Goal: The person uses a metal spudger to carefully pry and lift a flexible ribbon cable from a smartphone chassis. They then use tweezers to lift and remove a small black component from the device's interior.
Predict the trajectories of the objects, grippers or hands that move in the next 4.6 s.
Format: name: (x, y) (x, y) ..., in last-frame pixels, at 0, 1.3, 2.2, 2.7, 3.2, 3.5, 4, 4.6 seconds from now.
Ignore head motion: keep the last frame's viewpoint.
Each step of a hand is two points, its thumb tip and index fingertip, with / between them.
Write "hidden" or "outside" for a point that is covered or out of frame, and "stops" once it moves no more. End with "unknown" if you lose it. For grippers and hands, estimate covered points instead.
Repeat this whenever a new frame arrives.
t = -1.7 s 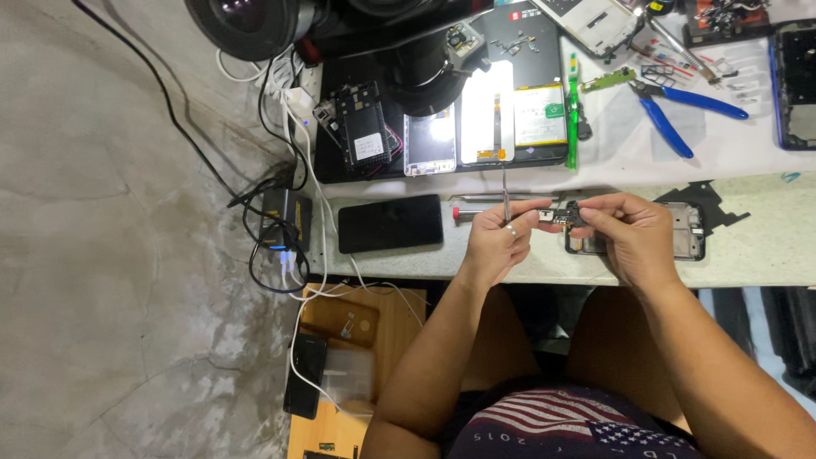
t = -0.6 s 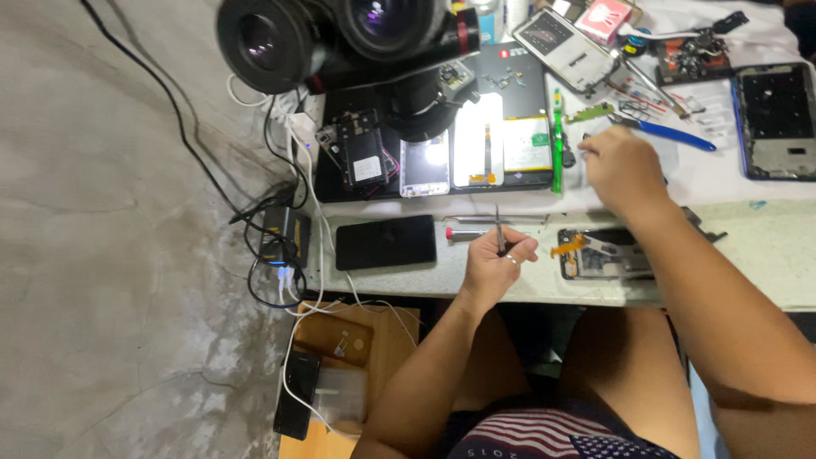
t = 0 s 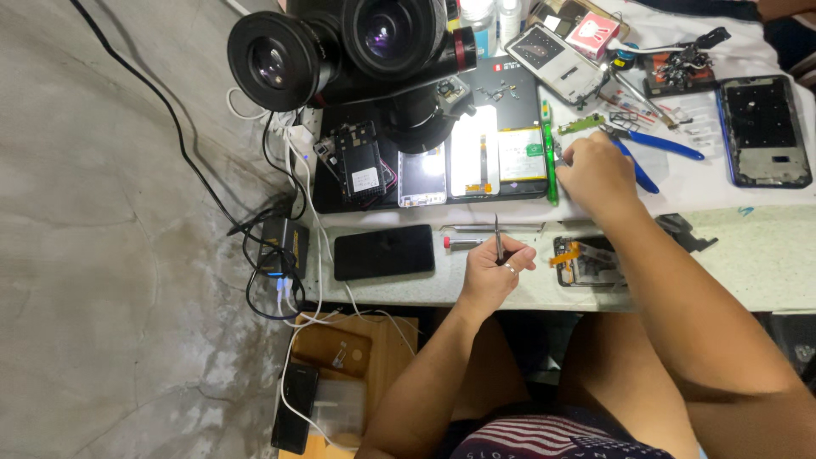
black speaker module: hidden hidden (599, 142) (598, 149) (591, 162) (584, 161) (562, 151) (564, 158)
metal tweezers: (498, 242) (497, 243) (493, 242) (492, 241) (491, 241) (492, 241) (492, 241) (487, 262)
left hand: (529, 252)/(528, 255) (529, 251)/(526, 256) (525, 251)/(524, 255) (524, 250)/(522, 255) (524, 249)/(522, 253) (524, 249)/(522, 253) (523, 249)/(522, 253) (475, 232)/(509, 256)
right hand: (559, 169)/(568, 161) (582, 169)/(591, 162) (619, 140)/(611, 120) (607, 157)/(601, 141) (588, 166)/(579, 124) (584, 155)/(588, 134) (557, 164)/(571, 152) (570, 251)/(566, 239)

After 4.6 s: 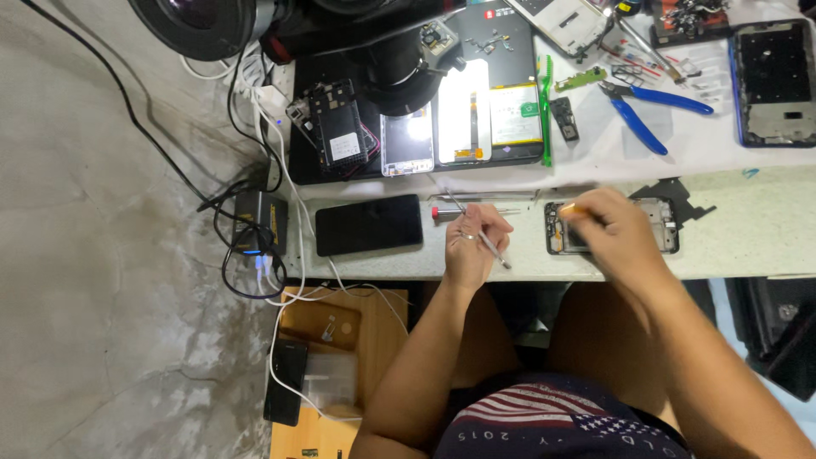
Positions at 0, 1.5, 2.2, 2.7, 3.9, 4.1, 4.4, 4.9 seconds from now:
metal tweezers: (482, 235) (492, 216) (518, 241) (526, 245) (497, 199) hidden hidden hidden
orange ribbon cable: (570, 212) (592, 240) (596, 228) (595, 228) (589, 233) stops
left hand: (468, 203)/(504, 228) (510, 214)/(513, 207) (544, 249)/(546, 241) (549, 252)/(552, 242) (470, 198)/(480, 199) (519, 197)/(517, 199) (522, 200)/(527, 190) (514, 196)/(520, 190)
right hand: (569, 220)/(565, 208) (586, 233)/(585, 227) (602, 217)/(595, 210) (601, 217)/(593, 214) (590, 230)/(591, 217) stops

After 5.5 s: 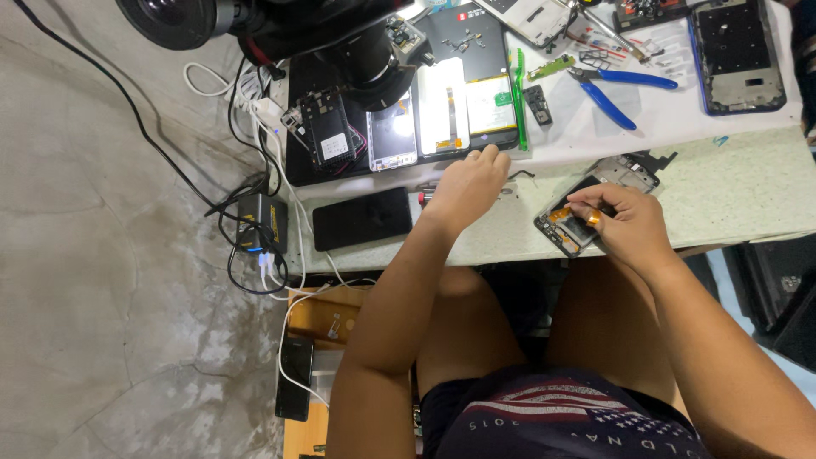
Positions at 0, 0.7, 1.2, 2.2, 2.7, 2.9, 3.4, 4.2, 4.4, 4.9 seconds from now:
flat metal spudger: hidden (496, 175) (452, 217) (512, 256) stops
left hand: (496, 176)/(497, 171) (504, 188)/(497, 170) (474, 218)/(470, 212) (540, 253)/(529, 244) stops

